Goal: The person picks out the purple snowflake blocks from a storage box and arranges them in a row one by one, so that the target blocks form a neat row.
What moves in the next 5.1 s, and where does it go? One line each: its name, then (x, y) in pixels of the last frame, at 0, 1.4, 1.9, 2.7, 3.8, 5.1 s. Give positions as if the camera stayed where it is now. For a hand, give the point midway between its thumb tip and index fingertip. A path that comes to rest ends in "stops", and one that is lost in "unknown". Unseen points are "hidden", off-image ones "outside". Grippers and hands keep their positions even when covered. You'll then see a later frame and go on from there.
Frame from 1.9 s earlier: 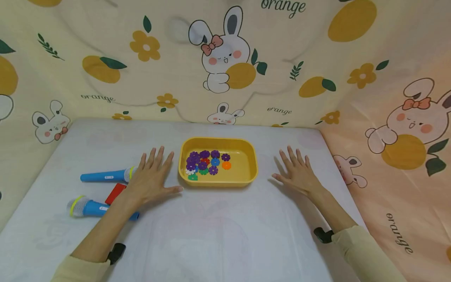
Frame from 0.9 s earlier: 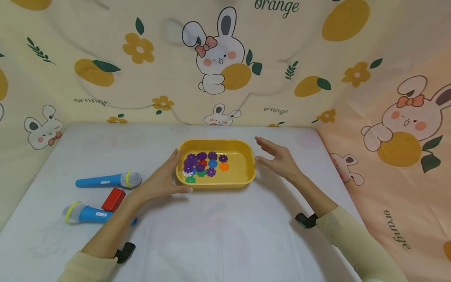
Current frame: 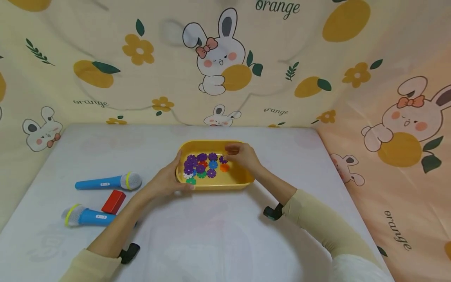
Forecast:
purple snowflake block: (223, 160) (219, 154) (224, 136) (214, 133) (208, 132) (208, 132)
yellow storage box: (216, 165) (215, 165) (213, 167) (210, 173) stops
left hand: (192, 167) (191, 169) (189, 169) (184, 175) stops
right hand: (229, 153) (222, 153) (229, 136) (219, 132) (217, 131) (214, 163)

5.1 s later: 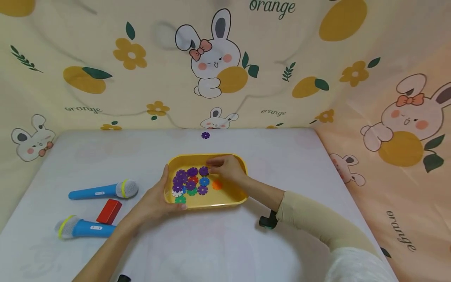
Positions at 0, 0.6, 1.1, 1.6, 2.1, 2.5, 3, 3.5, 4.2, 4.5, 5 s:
purple snowflake block: (204, 171) (201, 170) (201, 164) (208, 137) (214, 132) (213, 135) stops
right hand: (212, 166) (206, 168) (206, 161) (214, 138) (219, 132) (218, 135) (218, 134) (215, 139) (200, 171) (194, 180) (192, 185)

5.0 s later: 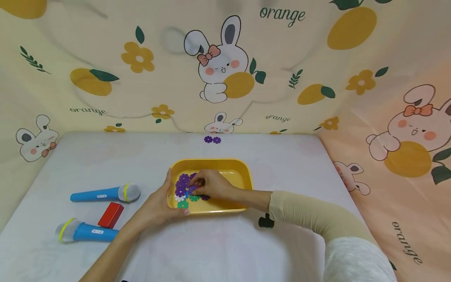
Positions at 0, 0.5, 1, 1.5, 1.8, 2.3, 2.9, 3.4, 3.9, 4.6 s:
purple snowflake block: (192, 189) (194, 181) (212, 149) (224, 137) stops
right hand: (195, 190) (198, 177) (216, 148) (228, 137) (230, 136) (230, 139) (232, 136) (223, 144) (207, 165) (200, 175)

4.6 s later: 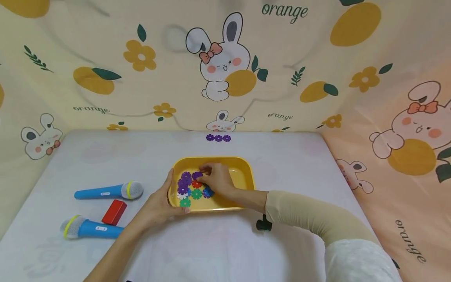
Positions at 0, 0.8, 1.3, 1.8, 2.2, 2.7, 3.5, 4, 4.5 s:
purple snowflake block: (197, 175) (197, 175) (213, 158) (233, 136) stops
right hand: (202, 173) (204, 173) (216, 155) (236, 136) (240, 135) (240, 136) (236, 136) (221, 152) (206, 167)

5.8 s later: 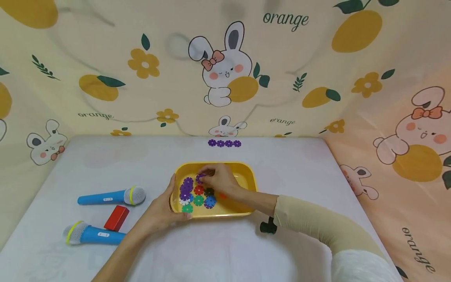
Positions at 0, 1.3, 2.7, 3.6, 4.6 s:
purple snowflake block: (200, 179) (246, 138) (244, 143) stops
right hand: (203, 176) (250, 138) (245, 141) (205, 174) (186, 195)

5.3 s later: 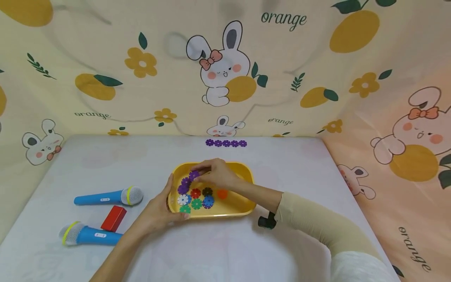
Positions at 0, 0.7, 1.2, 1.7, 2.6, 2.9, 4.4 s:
purple snowflake block: (194, 175) (232, 142) (249, 139) (251, 143) hidden hidden (250, 143)
right hand: (197, 175) (236, 142) (253, 137) (256, 141) (244, 139) (230, 144) (186, 187)

